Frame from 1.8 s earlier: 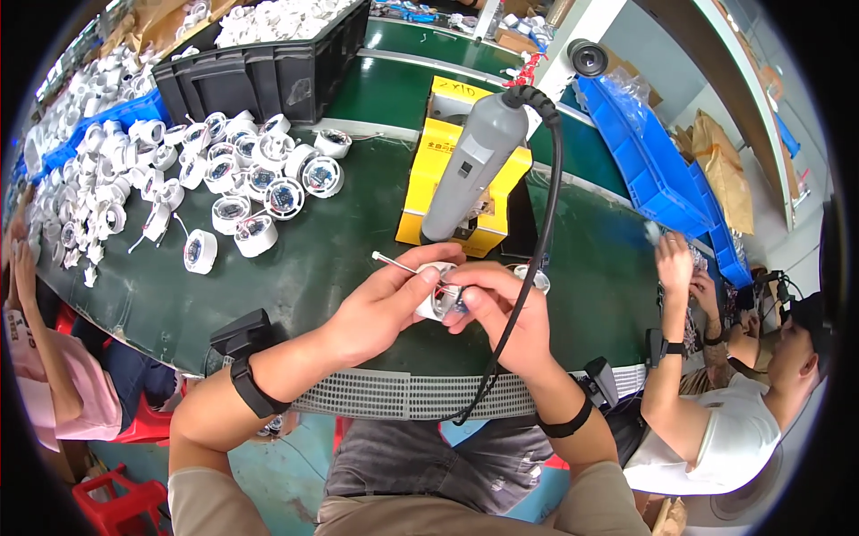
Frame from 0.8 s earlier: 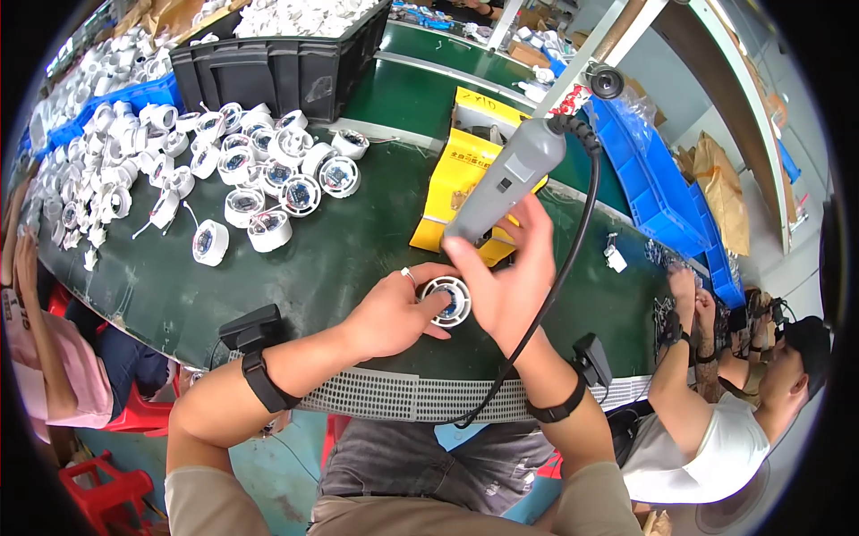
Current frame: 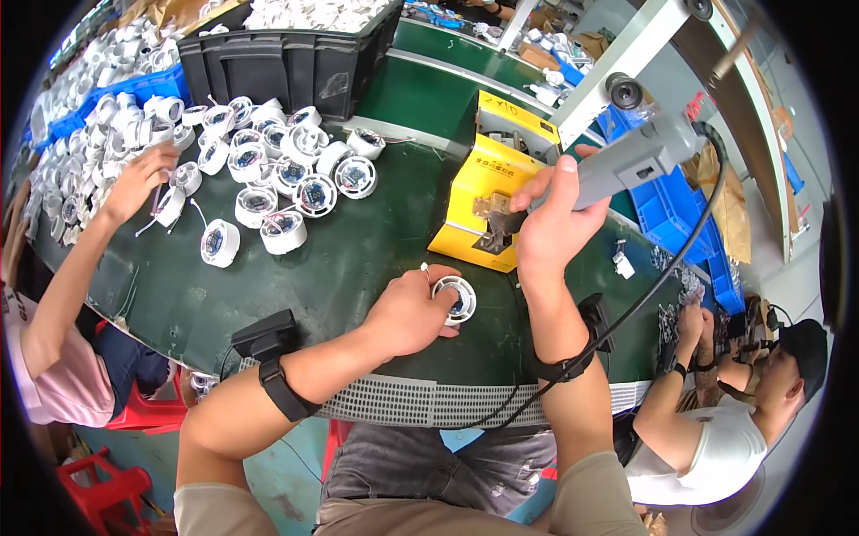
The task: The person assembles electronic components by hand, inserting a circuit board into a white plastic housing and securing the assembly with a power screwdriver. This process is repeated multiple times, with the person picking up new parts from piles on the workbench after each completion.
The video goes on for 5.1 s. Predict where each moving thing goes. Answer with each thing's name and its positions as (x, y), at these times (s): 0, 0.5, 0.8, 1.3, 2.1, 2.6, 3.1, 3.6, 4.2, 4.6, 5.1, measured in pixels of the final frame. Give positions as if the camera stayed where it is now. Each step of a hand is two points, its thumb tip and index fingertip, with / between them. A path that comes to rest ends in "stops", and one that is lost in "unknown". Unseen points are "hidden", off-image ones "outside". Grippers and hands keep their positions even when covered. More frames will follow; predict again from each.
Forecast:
gray electric screwdriver: (620, 163) (603, 241) (589, 239) (601, 251) (503, 170) (503, 170) (503, 170) (503, 170) (503, 170) (503, 170) (526, 183)
round white housing with wired circuit board: (452, 299) (450, 297) (448, 296) (365, 213) (304, 152) stops
round white housing with wired circuit board: (565, 300) (565, 300) (565, 300) (532, 314) (479, 333) (463, 310) (467, 304) (471, 316) (485, 309) (497, 317) (453, 310)
left hand: (454, 295)/(456, 284) (453, 288)/(456, 283) (450, 286)/(456, 281) (369, 226)/(362, 181) (478, 369)/(498, 315) (464, 270)/(482, 288) (466, 276)/(483, 271) (468, 282)/(487, 286) (475, 299)/(499, 268) (488, 316)/(511, 264) (465, 311)/(468, 288)
right hand: (568, 158)/(574, 147) (552, 237)/(556, 202) (528, 239)/(536, 208) (564, 305)/(574, 241) (512, 319)/(501, 292) (491, 327)/(496, 327) (488, 317)/(490, 320) (489, 316)/(501, 313) (499, 314)/(489, 301) (503, 307)/(519, 292) (465, 221)/(512, 181)

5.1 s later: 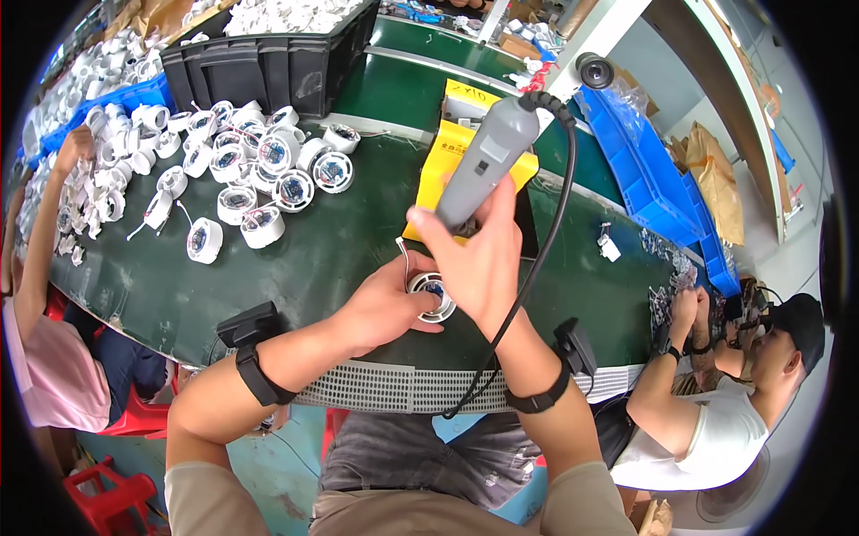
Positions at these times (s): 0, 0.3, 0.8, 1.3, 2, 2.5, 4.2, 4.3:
gray electric screwdriver: (486, 163) (600, 166) (584, 141) (571, 226) (538, 222) (491, 170) stops
round white housing with wired circuit board: (431, 297) (434, 294) (432, 292) (429, 289) (410, 292) (255, 199) stops
round white housing with wired circuit board: (609, 249) (609, 249) (609, 249) (609, 249) (609, 249) (594, 258) (440, 288) (440, 286)
left hand: (443, 298)/(447, 275) (440, 292)/(440, 274) (435, 288)/(437, 275) (432, 282)/(433, 273) (410, 268)/(411, 262) (399, 276)/(393, 268) (435, 252)/(461, 264) (433, 251)/(460, 260)
right hand: (434, 207)/(481, 166) (554, 149)/(575, 127) (533, 136)/(543, 127) (513, 224)/(520, 192) (488, 244)/(485, 204) (585, 267)/(600, 265) (463, 297)/(477, 280) (465, 300)/(482, 276)

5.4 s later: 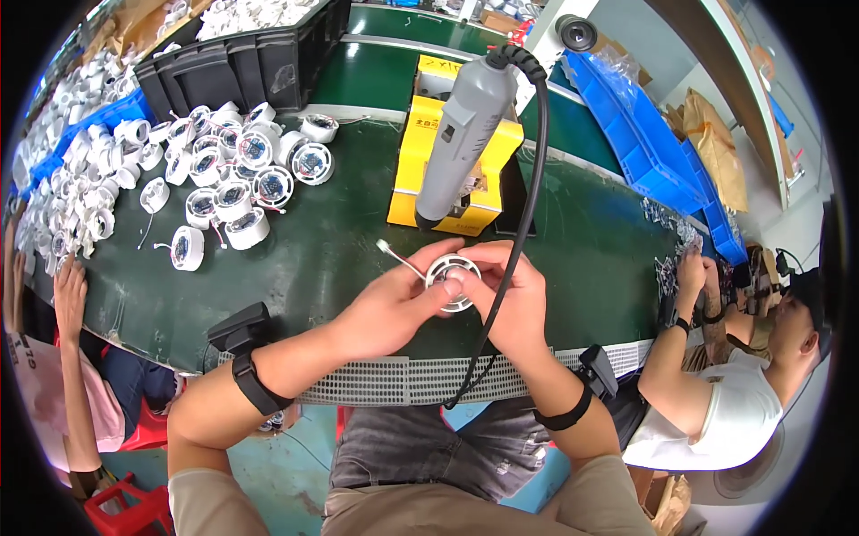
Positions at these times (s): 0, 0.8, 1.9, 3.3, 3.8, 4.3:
gray electric screwdriver: (463, 139) (574, 113) (546, 188) (487, 173) (445, 164) (445, 164)
round white housing with wired circuit board: (452, 283) (422, 279) (417, 275) (394, 283) hidden hidden
round white housing with wired circuit board: hidden hidden hidden (587, 198) (587, 198) (563, 195)
left hand: (456, 283)/(459, 247) (425, 275)/(429, 264) (422, 267)/(425, 260) (401, 259)/(411, 251) (286, 196)/(267, 138) (309, 192)/(311, 180)
right hand: (459, 277)/(469, 248) (534, 108)/(542, 87) (494, 201)/(498, 159) (413, 224)/(431, 186) (525, 195)/(538, 180) (549, 205)/(578, 189)

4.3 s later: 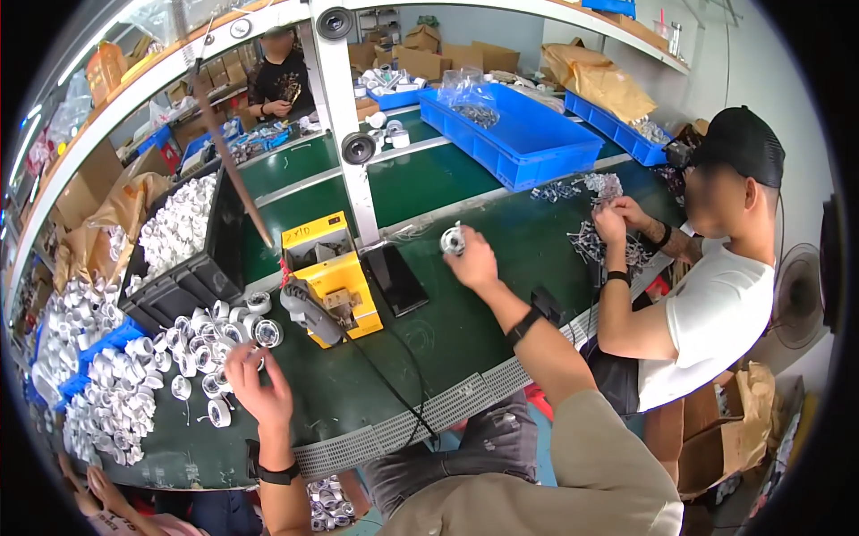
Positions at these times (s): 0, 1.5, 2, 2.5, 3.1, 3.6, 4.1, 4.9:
gray electric screwdriver: (311, 314) (311, 314) (311, 314) (311, 314) (311, 314) (371, 252) (347, 253) (343, 277)
round white housing with wired circuit board: (454, 243) (374, 377) (366, 368) (369, 372) (373, 373) (375, 363) (375, 360) (366, 357)
left hand: (265, 357)/(262, 351) (353, 359)/(374, 350) (343, 361)/(360, 349) (353, 367)/(364, 339) (374, 370)/(372, 356) (372, 358)/(375, 345) (370, 357)/(373, 344) (360, 353)/(366, 341)
right hand: (444, 260)/(462, 230) (385, 370)/(385, 363) (396, 370)/(384, 353) (380, 373)/(380, 362) (362, 342)/(364, 310) (358, 265)/(366, 232) (338, 262)/(344, 238) (344, 287)/(349, 262)

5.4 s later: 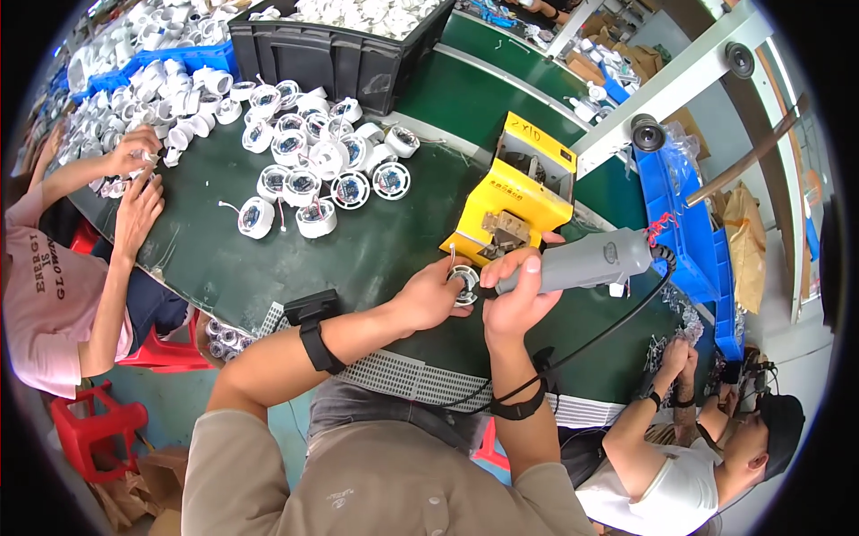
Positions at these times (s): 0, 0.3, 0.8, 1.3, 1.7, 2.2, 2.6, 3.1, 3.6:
gray electric screwdriver: (577, 264) (571, 260) (573, 266) (536, 227) stops
round white housing with wired circuit board: (463, 285) (462, 283) (431, 255) (358, 222) stops
round white housing with wired circuit board: (619, 288) (619, 288) (619, 288) (591, 272) (567, 274) (526, 277) (482, 280) (472, 307) (476, 301)
left hand: (463, 277)/(471, 269) (463, 277)/(471, 269) (423, 253)/(433, 231) (422, 255)/(423, 259) (328, 245)/(374, 224) (466, 316)/(498, 291) (477, 251)/(497, 264) (465, 267)/(485, 290) (467, 274)/(482, 276)
right hand: (531, 256)/(546, 231) (526, 254)/(541, 230) (522, 277)/(536, 236) (572, 278)/(598, 262) (461, 311)/(480, 272) (503, 266)/(489, 270) (513, 277)/(511, 270) (488, 321)/(497, 318) (503, 308)/(516, 297)

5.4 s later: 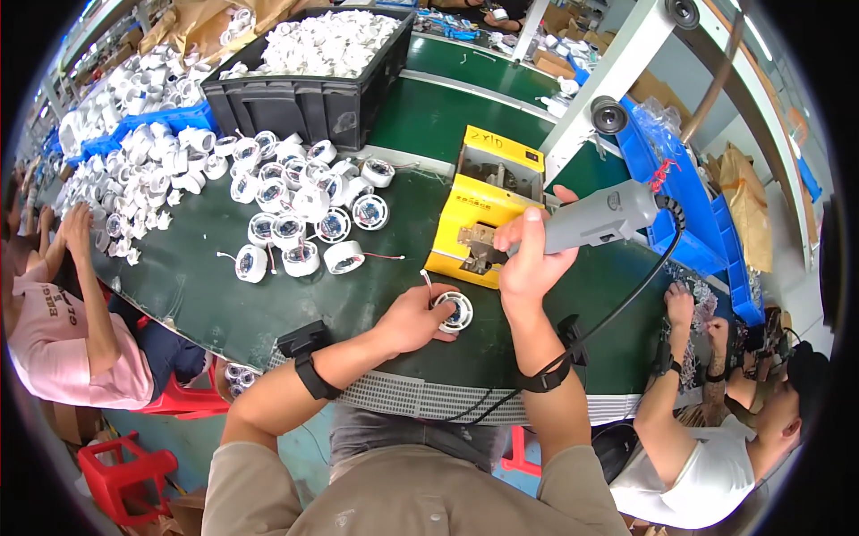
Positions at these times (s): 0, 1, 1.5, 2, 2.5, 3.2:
gray electric screwdriver: (585, 222) (569, 211) (550, 255) (537, 254) (550, 265) (497, 232)
round white housing with wired circuit board: (452, 311) (452, 304) (449, 301) (449, 301) (376, 215) hidden
left hand: (456, 305)/(460, 298) (452, 297)/(456, 290) (450, 293)/(454, 288) (450, 291)/(455, 288) (389, 236)/(384, 204) (353, 209)/(355, 185)
right hand: (536, 210)/(556, 188) (520, 208)/(534, 192) (494, 257)/(513, 228) (483, 259)/(500, 235) (491, 263)/(512, 238) (455, 250)/(478, 230)

